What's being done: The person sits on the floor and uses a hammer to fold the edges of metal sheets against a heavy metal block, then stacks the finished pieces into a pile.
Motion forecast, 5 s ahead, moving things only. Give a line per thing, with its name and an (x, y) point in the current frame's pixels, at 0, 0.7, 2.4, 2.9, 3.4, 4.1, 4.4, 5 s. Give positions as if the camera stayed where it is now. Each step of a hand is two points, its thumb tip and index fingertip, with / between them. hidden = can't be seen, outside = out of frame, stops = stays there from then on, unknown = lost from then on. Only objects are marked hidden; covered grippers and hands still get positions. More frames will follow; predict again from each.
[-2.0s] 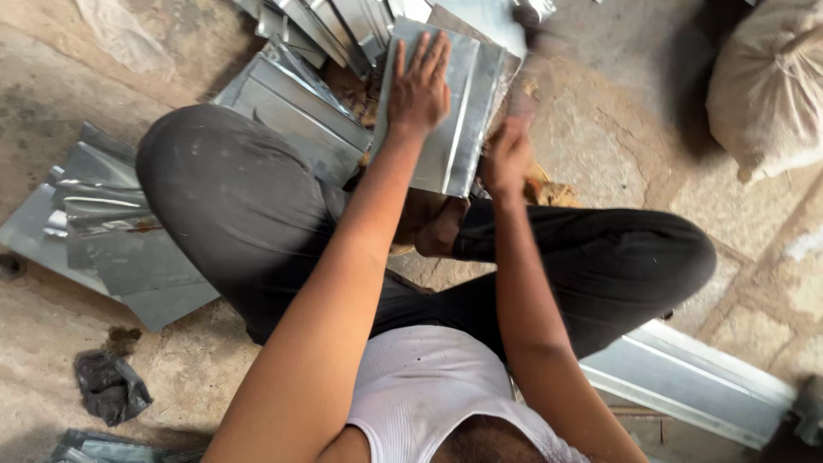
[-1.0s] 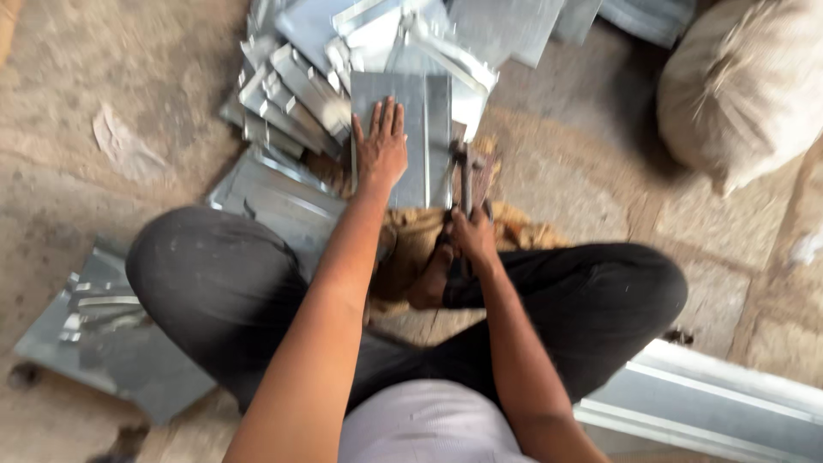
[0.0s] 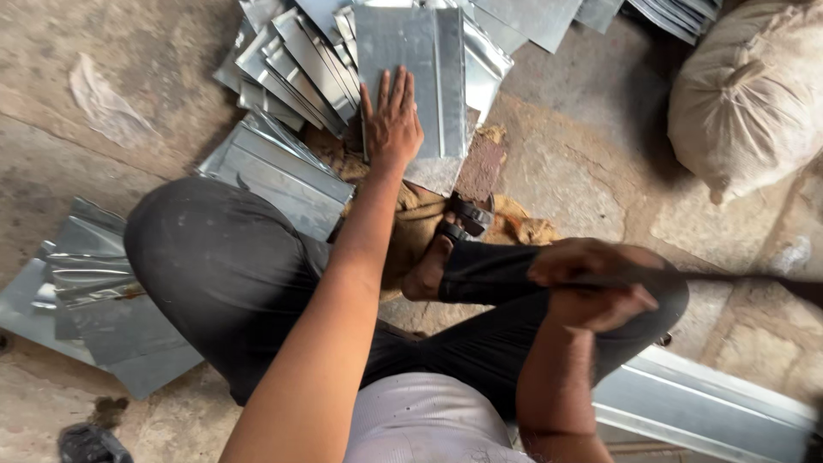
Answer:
metal hammer: (727, 278) (669, 209) (491, 171) (703, 238) (589, 140) (682, 194) (468, 161) (474, 166)
left hand: (413, 109)/(407, 76) (411, 106)/(406, 69) (413, 104)/(408, 66) (399, 105)/(399, 66) (402, 108)/(402, 68) (405, 103)/(404, 62) (400, 106)/(402, 59) (398, 108)/(397, 65)
right hand: (627, 289)/(576, 258) (607, 251)/(564, 240) (483, 209)/(474, 221) (606, 246)/(578, 215) (552, 197)/(530, 214) (593, 240)/(564, 225) (474, 200)/(468, 216) (480, 211)/(471, 226)

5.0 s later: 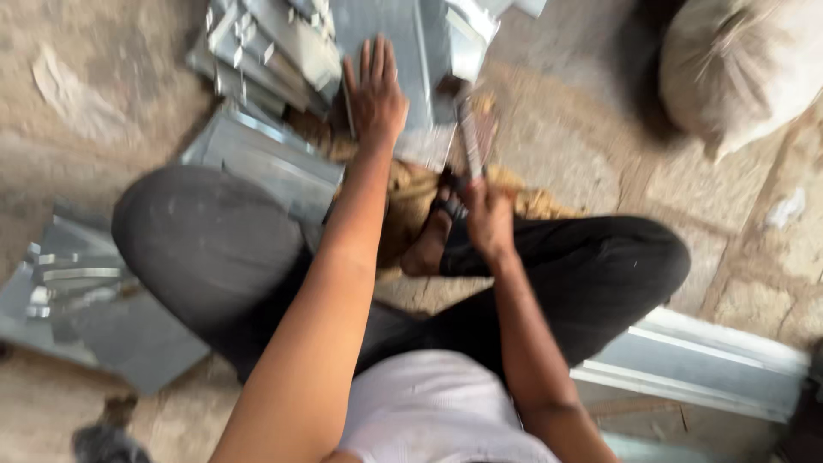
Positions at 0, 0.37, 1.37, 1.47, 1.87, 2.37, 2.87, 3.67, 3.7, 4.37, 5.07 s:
metal hammer: (468, 135) (484, 146) (476, 135) (456, 142) (494, 139) (495, 151) (503, 171) (500, 144) (502, 144) (710, 195) (705, 131)
plain galvanized metal sheet: (393, 62) (403, 55) (398, 53) (397, 53) (387, 56) (390, 106) (395, 77) (410, 130) (409, 130) (407, 130) (403, 123)
left hand: (386, 81)/(381, 35) (390, 73)/(388, 31) (395, 89)/(391, 40) (393, 100)/(389, 48) (395, 83)/(380, 46) (362, 132)/(326, 123) (346, 72)/(337, 58) (425, 134)/(414, 105) (424, 125)/(412, 93) (414, 106)/(408, 71) (414, 109)/(403, 73)
right hand: (477, 181)/(470, 198) (473, 185)/(468, 210) (473, 181)/(466, 189) (465, 176)/(457, 196) (471, 167)/(467, 173) (472, 162)/(468, 176) (483, 183)/(475, 196) (501, 165)/(475, 180) (500, 164)/(476, 179) (648, 208)/(638, 183) (643, 182)/(592, 171)

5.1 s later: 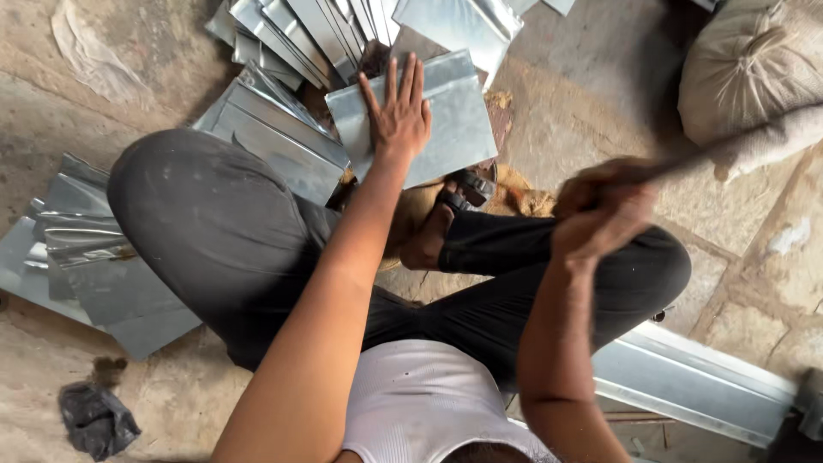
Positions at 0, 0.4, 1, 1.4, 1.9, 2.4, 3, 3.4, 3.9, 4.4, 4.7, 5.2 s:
metal hammer: (714, 152) (482, 118) (490, 121) (697, 164) (557, 96) (600, 115) (525, 127) (521, 145) (537, 115) (459, 148) (439, 152) (702, 202)
plain galvanized metal sheet: (413, 120) (413, 125) (414, 126) (416, 125) (414, 119) (417, 126) (419, 127) (393, 84) (425, 65) (427, 63) (424, 61) (430, 63)
left hand: (425, 107)/(417, 69) (425, 102)/(413, 64) (429, 98)/(415, 60) (427, 102)/(414, 65) (424, 98)/(413, 61) (426, 97)/(415, 60) (425, 97)/(409, 60) (374, 69)/(332, 71) (401, 48)/(366, 44) (398, 30)/(355, 22) (388, 5)/outside (390, 11)/(355, 8)
right hand: (646, 198)/(596, 183) (484, 155)/(484, 168) (500, 159)/(492, 178) (606, 182)/(577, 151) (528, 147)/(508, 153) (557, 169)/(533, 171) (516, 161)/(502, 180) (501, 167)/(498, 180) (513, 170)/(502, 184) (453, 186)/(469, 181) (434, 189)/(436, 198) (686, 233)/(633, 187)

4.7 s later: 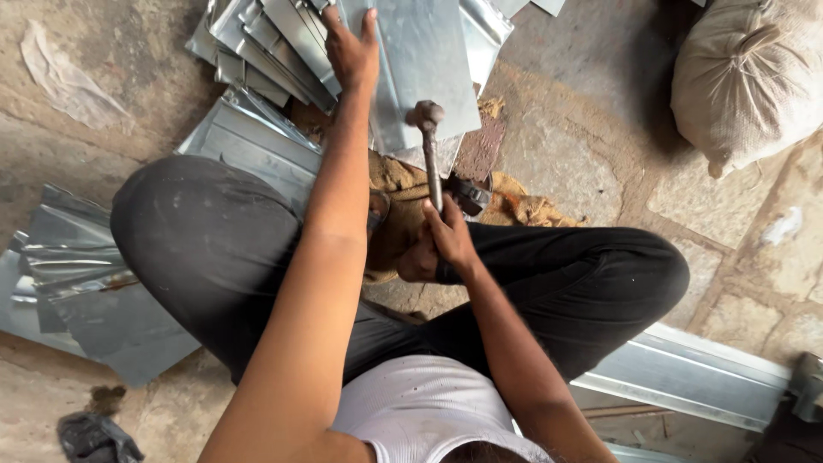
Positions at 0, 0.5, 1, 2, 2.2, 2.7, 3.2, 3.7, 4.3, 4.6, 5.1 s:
metal hammer: (431, 161) (698, 229) (475, 127) (448, 140) (511, 107) (478, 119) (478, 123) (450, 152) (445, 142) (452, 147) (453, 156)
plain galvanized metal sheet: (411, 67) (419, 69) (424, 64) (423, 65) (417, 65) (425, 60) (413, 56) (412, 59) (396, 47) (388, 54) (318, 88)
left hand: (374, 11)/(339, 3) (376, 17)/(340, 13) (369, 15)/(339, 9) (365, 7)/(342, 5) (358, 19)/(336, 13) (356, 20)/(335, 11) (349, 11)/(333, 5) (346, 12)/(335, 12) (329, 35)/(328, 40) (322, 63)/(319, 69) (304, 127)/(280, 125)
right hand: (427, 199)/(429, 207) (682, 257)/(630, 212) (453, 192)/(467, 203) (449, 183)/(448, 210) (494, 182)/(486, 207) (475, 180)/(466, 204) (477, 191)/(461, 212) (461, 196)/(451, 216) (441, 178)/(437, 192) (433, 180)/(437, 190) (437, 175)/(429, 178)

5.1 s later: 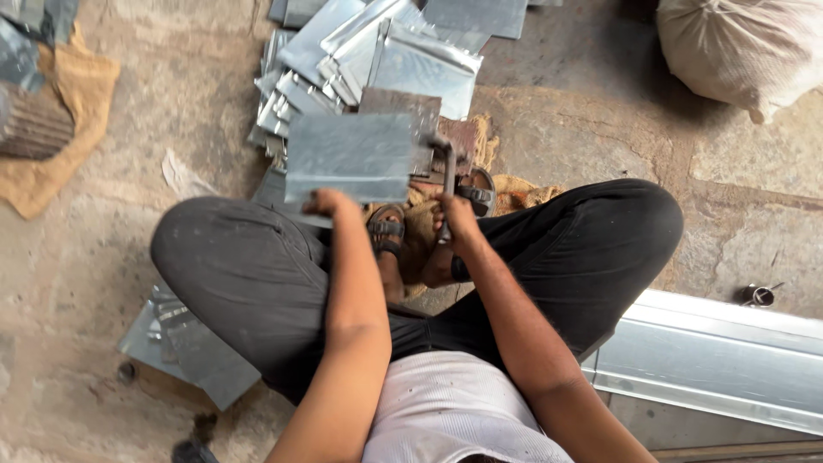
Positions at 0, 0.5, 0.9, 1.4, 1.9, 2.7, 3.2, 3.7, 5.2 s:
metal hammer: (449, 176) (473, 180) (472, 189) (482, 175) (469, 159) (478, 185) (482, 187) (485, 191) (466, 185)
plain galvanized metal sheet: (350, 161) outside hidden hidden hidden hidden hidden hidden hidden
metal sheet with black JSW logo: (273, 193) (273, 193) (273, 193) (273, 193) (294, 220) (277, 199) (304, 187) (299, 83) (390, 107)
left hand: (344, 192)/(328, 195) (414, 7)/outside (245, 72)/(237, 38) (316, 303)/(298, 317) (303, 239)/(286, 245) (298, 229)/(262, 220) (255, 203)/(253, 207) (256, 84)/(249, 90) (384, 118)/(361, 96)
right hand: (440, 195)/(434, 199) (447, 199)/(447, 202) (455, 215)/(455, 213) (461, 203)/(460, 198) (448, 205)/(453, 201) (454, 214)/(458, 208) (454, 210)/(459, 207) (454, 213)/(460, 211) (461, 194)/(451, 200)

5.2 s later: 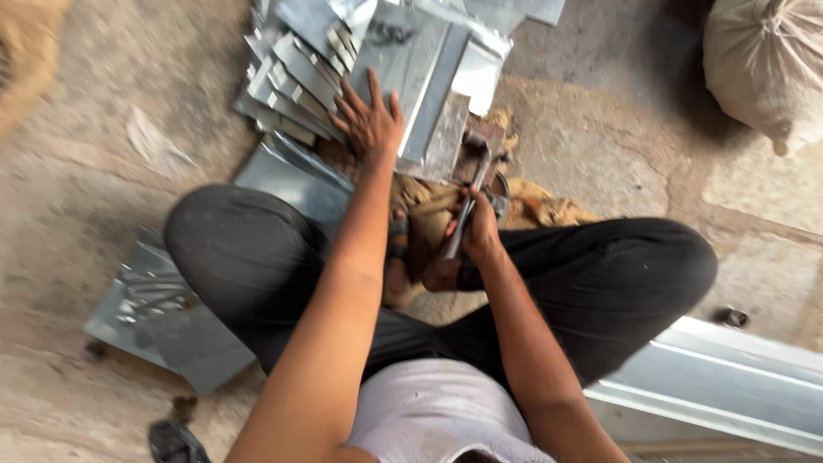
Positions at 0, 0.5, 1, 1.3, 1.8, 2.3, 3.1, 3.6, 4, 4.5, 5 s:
metal hammer: (478, 176) (485, 142) (474, 153) (487, 150) (452, 168) (538, 151) (623, 181) (720, 198) (495, 151) (510, 156) (750, 227)
metal sheet with black JSW logo: (405, 84) (423, 77) (417, 76) (414, 78) (412, 76) (419, 78) (430, 82) (428, 88) (430, 91) (432, 92) (424, 93)
left hand: (394, 93)/(369, 65) (415, 100)/(371, 53) (395, 91)/(351, 59) (400, 84)/(351, 50) (394, 73)/(346, 46) (395, 80)/(349, 57) (402, 72)/(361, 47) (400, 72)/(360, 53) (396, 66)/(360, 45) (399, 73)/(359, 54) (393, 77)/(355, 58)
right hand: (473, 186)/(460, 191) (482, 177)/(475, 184) (475, 181)/(472, 201) (485, 190)/(470, 208) (461, 195)/(465, 206) (486, 182)/(484, 190) (511, 214)/(504, 214) (601, 227)/(555, 211) (503, 188)/(496, 208) (500, 189)/(492, 200) (660, 213)/(603, 185)

